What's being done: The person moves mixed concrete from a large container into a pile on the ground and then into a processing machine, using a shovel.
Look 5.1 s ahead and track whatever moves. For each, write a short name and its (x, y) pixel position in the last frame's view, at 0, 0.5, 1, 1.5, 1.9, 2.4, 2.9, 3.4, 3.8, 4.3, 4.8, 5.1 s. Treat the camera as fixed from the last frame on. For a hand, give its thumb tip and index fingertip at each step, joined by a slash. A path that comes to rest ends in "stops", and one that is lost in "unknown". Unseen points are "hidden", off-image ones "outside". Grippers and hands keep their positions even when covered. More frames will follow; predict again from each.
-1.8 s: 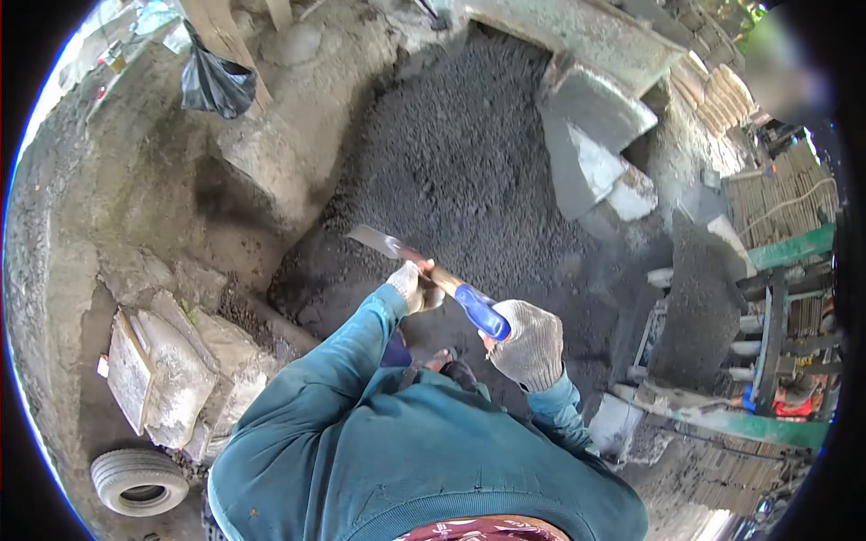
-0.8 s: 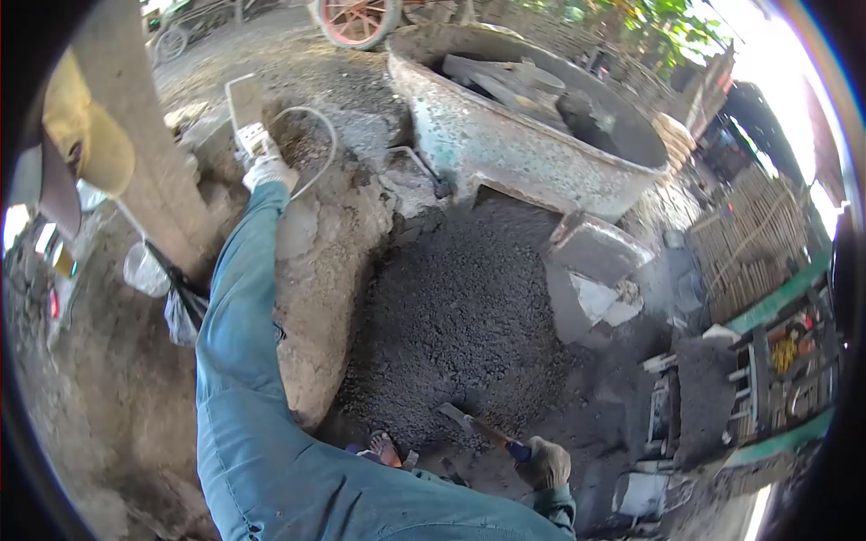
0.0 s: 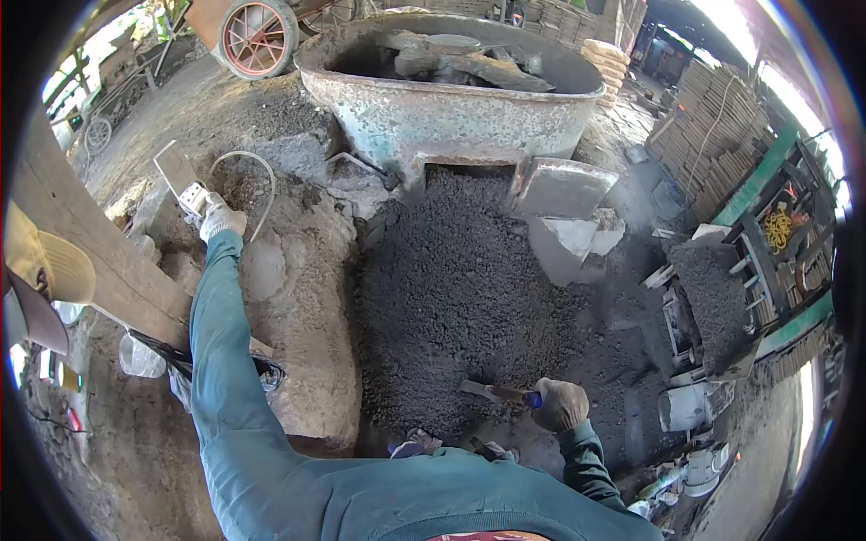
shovel with wooden shaft and blue D-handle: (503, 394) (505, 397) (506, 400) (507, 400) (523, 400) (598, 411) (625, 414) (633, 339) (616, 329) (593, 391) (531, 481) (595, 448)
left hand: (233, 215)/(211, 197) (237, 216)/(211, 198) (235, 215)/(209, 195) (235, 216)/(211, 196) (295, 270)/(295, 265) (562, 400)/(567, 407) (641, 394)/(642, 405) (643, 373)/(641, 372) (616, 363)/(615, 363) (582, 441)/(580, 444) outside (561, 488)/(560, 487)
right hand: (538, 402)/(542, 397) (537, 413)/(541, 405) (536, 416)/(541, 407) (537, 422)/(540, 411) (536, 432)/(531, 405) (661, 429)/(661, 417) (624, 381)/(619, 385) (615, 326)/(613, 328) (608, 321)/(610, 320) (576, 399)/(586, 393) (529, 478)/(534, 475) (584, 443)/(591, 445)

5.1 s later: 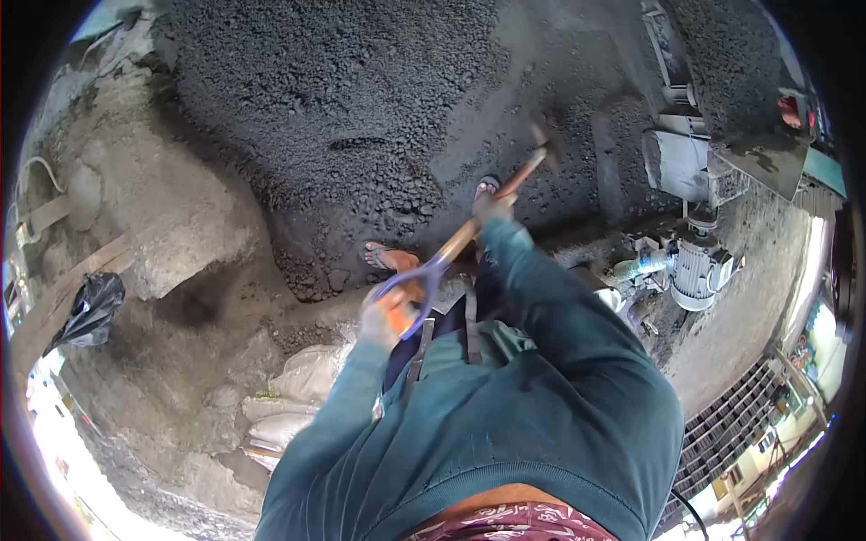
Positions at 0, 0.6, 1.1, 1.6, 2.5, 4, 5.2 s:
shovel with wooden shaft and blue D-handle: (483, 216) (399, 252) (320, 338) (272, 351) (278, 354) (269, 367) (621, 172)
left hand: (396, 298)/(394, 298) (356, 365)/(358, 370) (310, 444)/(310, 447) (300, 437)/(302, 436) (281, 443)/(280, 441) (262, 469)/(256, 451) (687, 249)/(678, 249)
right hand: (478, 202)/(498, 202) (392, 236)/(422, 220) (325, 320)/(348, 307) (275, 341)/(279, 311) (291, 334)/(297, 309) (272, 346)/(279, 343) (498, 390)/(495, 385)

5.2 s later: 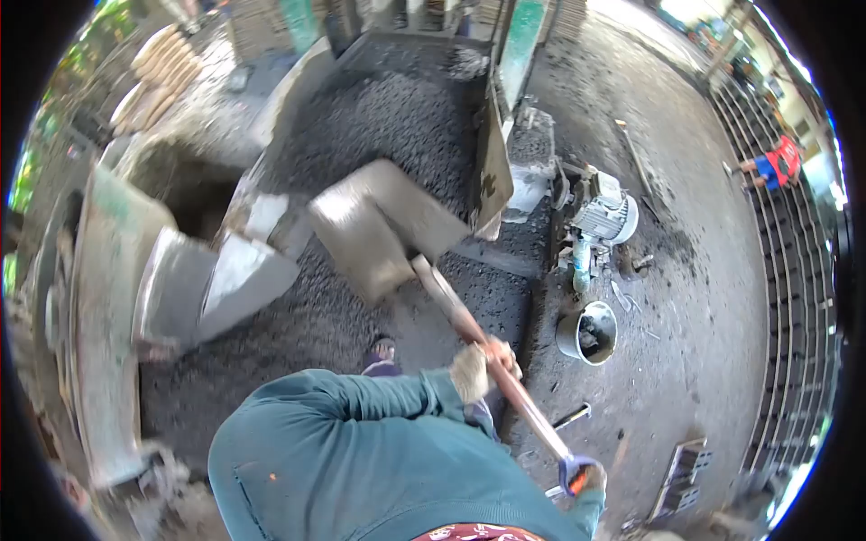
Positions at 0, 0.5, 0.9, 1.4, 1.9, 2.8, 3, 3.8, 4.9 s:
shovel with wooden shaft and blue D-handle: (463, 322) (426, 217) (440, 242) (423, 309) (424, 174) (289, 114) (384, 132) (410, 192) (375, 476)
left hand: (495, 350)/(495, 354) (432, 197)/(425, 204) (455, 225)/(448, 229) (428, 339)/(427, 337) (444, 118)/(440, 130) (329, 106)/(371, 109) (378, 97)/(390, 107) (426, 163)/(420, 167) (346, 487)/(349, 488)
right hand: (581, 458)/(576, 458) (480, 437)/(481, 439) (497, 456)/(504, 451) (434, 528)/(436, 527) (469, 451)/(491, 431) unknown

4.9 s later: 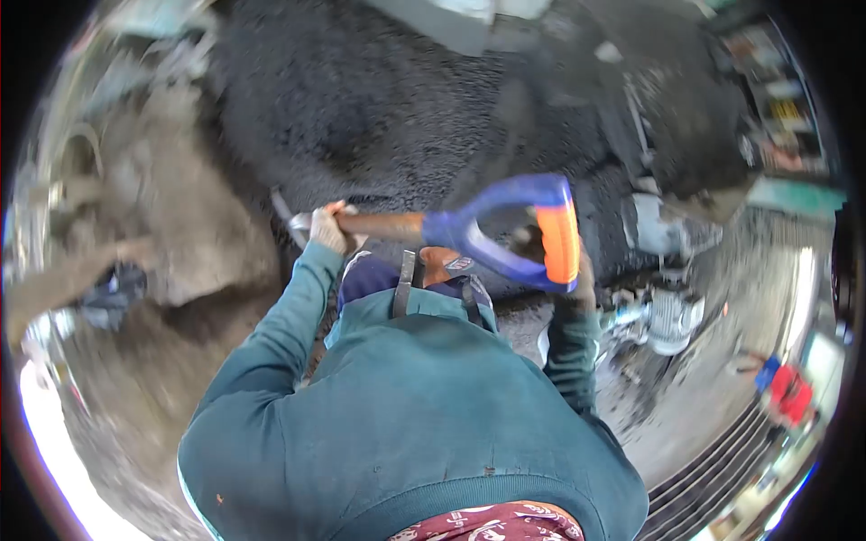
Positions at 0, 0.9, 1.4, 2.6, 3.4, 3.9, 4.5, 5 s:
shovel with wooden shaft and blue D-handle: (376, 226) (325, 216) (319, 270) (499, 39) (329, 305) (369, 225) outside (514, 85)
left hand: (342, 204)/(342, 208) (267, 345)/(282, 348) (314, 402)/(328, 400) (334, 213)/(315, 190) (310, 439)/(321, 430) (339, 355)/(346, 357) (241, 86)/(261, 89) (351, 232)/(343, 212)
right hand: (565, 240)/(531, 223) (347, 164)/(351, 161) (317, 258)/(318, 260) (575, 6)/(570, 3) (324, 296)/(326, 296) (360, 209)/(363, 209) outside (554, 50)/(553, 50)

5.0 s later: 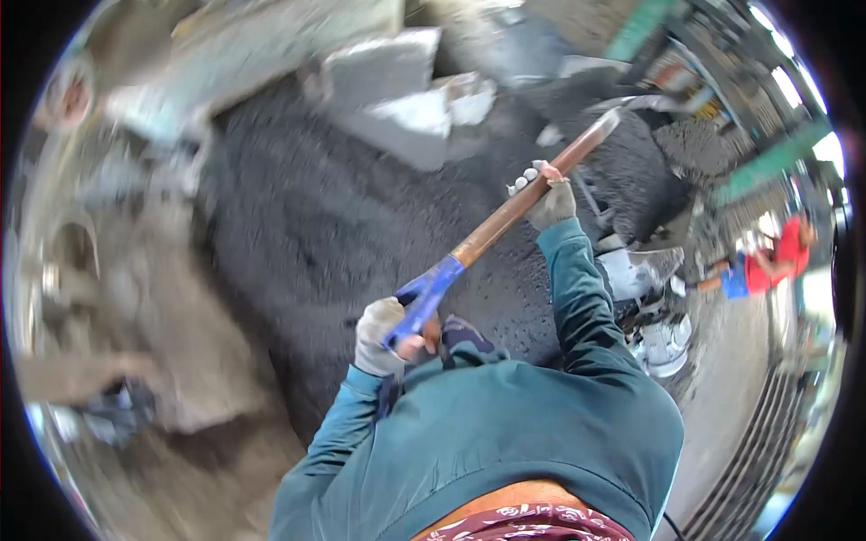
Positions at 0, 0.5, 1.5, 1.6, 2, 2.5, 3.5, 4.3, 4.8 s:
shovel with wooden shaft and blue D-handle: (526, 199) (376, 387) (410, 303) (417, 268) (567, 72) (525, 247) (434, 384) (291, 406) (372, 424)
left hand: (419, 337)/(403, 322) (395, 533)/(405, 526) (359, 442)/(382, 448) (339, 408)/(360, 417) (474, 82)/(446, 71) (410, 369)/(401, 356) (401, 388)/(411, 381) (295, 388)/(301, 385) (382, 398)/(381, 398)
right hand: (542, 164)/(540, 163) (376, 392)/(377, 394) (395, 311)/(399, 310) (401, 270)/(406, 269) (580, 62)/(578, 68) (530, 229)/(533, 229) (418, 380)/(423, 391) (344, 407)/(329, 406) (447, 435)/(425, 436)

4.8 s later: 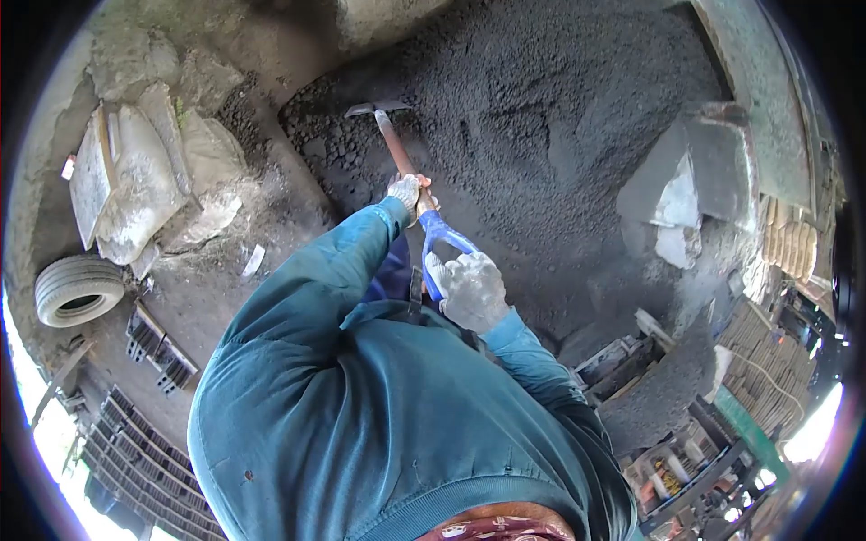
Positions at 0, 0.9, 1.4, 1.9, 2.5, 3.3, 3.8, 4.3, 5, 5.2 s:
shovel with wooden shaft and blue D-handle: (409, 177) (447, 242) (434, 259) (408, 245) (366, 212) (371, 192) (392, 272) (349, 206) (361, 207) (407, 243)
left hand: (426, 181)/(425, 179) (463, 256)/(461, 261) (458, 273)/(457, 276) (420, 244)/(420, 247) (377, 215)/(375, 219) (387, 194)/(384, 198) (414, 271)/(411, 277) (374, 192)/(375, 200) (383, 194)/(381, 200) (428, 251)/(425, 254)
right hand: (442, 288)/(436, 260) (495, 339)/(497, 338) (503, 366)/(508, 364) (465, 321)/(468, 320) (402, 294)/(405, 292) (436, 271)/(443, 268) (485, 326)/(486, 324) (469, 270)/(466, 263) (487, 322)/(490, 320) (476, 347)/(483, 348)

